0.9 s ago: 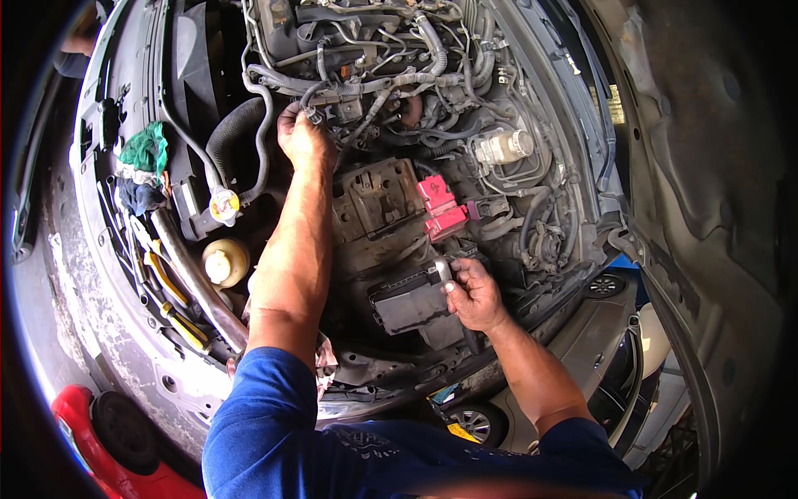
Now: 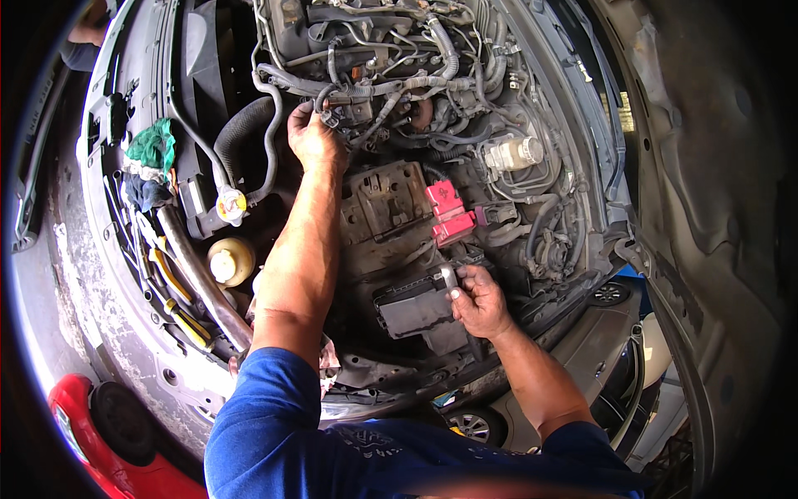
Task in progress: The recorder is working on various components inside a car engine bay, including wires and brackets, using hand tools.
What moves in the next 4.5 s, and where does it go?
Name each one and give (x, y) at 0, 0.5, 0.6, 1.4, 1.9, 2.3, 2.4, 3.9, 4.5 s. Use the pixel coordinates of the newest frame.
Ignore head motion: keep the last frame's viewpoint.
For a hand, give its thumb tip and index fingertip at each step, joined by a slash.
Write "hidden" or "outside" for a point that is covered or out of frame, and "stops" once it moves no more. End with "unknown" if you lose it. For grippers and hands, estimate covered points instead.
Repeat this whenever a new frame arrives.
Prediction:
ratchet wrench with dark grip: (463, 311) (461, 310) (461, 310) (464, 312) (475, 285) (436, 192) (426, 189) (322, 152) (318, 169)
left hand: (319, 102)/(310, 104) (320, 101)/(310, 103) (321, 102)/(310, 103) (326, 101)/(313, 99) (314, 121)/(317, 115) (374, 151)/(377, 151) (380, 152)/(384, 153) (296, 130)/(316, 119) (300, 120)/(321, 115)
right hand: (452, 292)/(455, 275) (452, 291)/(455, 275) (451, 292)/(455, 275) (454, 293)/(457, 273) (461, 257)/(463, 237) (416, 171)/(414, 146) (407, 169)/(403, 145) (323, 169)/(314, 163) (310, 183)/(304, 159)

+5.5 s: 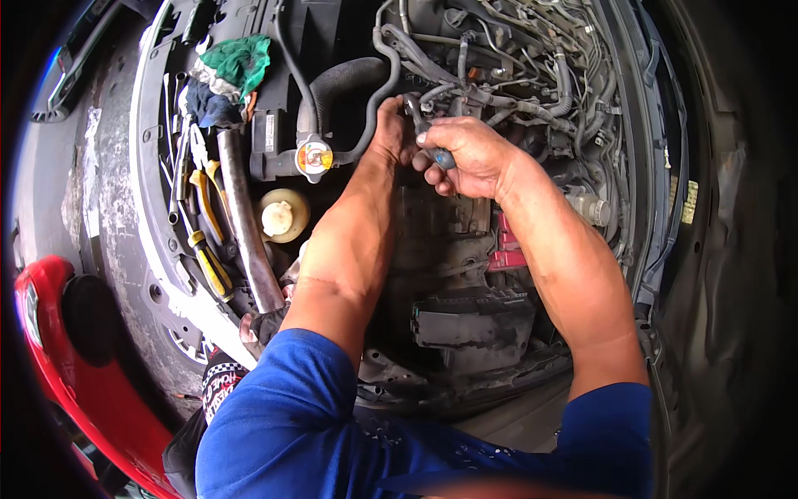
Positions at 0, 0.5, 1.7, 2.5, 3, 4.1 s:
ratchet wrench with dark grip: (425, 135) (413, 146) (418, 146) (435, 136) (447, 124) (452, 111)
right hand: (414, 134)/(414, 146) (401, 177)/(401, 164) (406, 178)/(410, 166) (432, 143)/(420, 142) (446, 132)/(424, 139) (446, 116)/(432, 129)

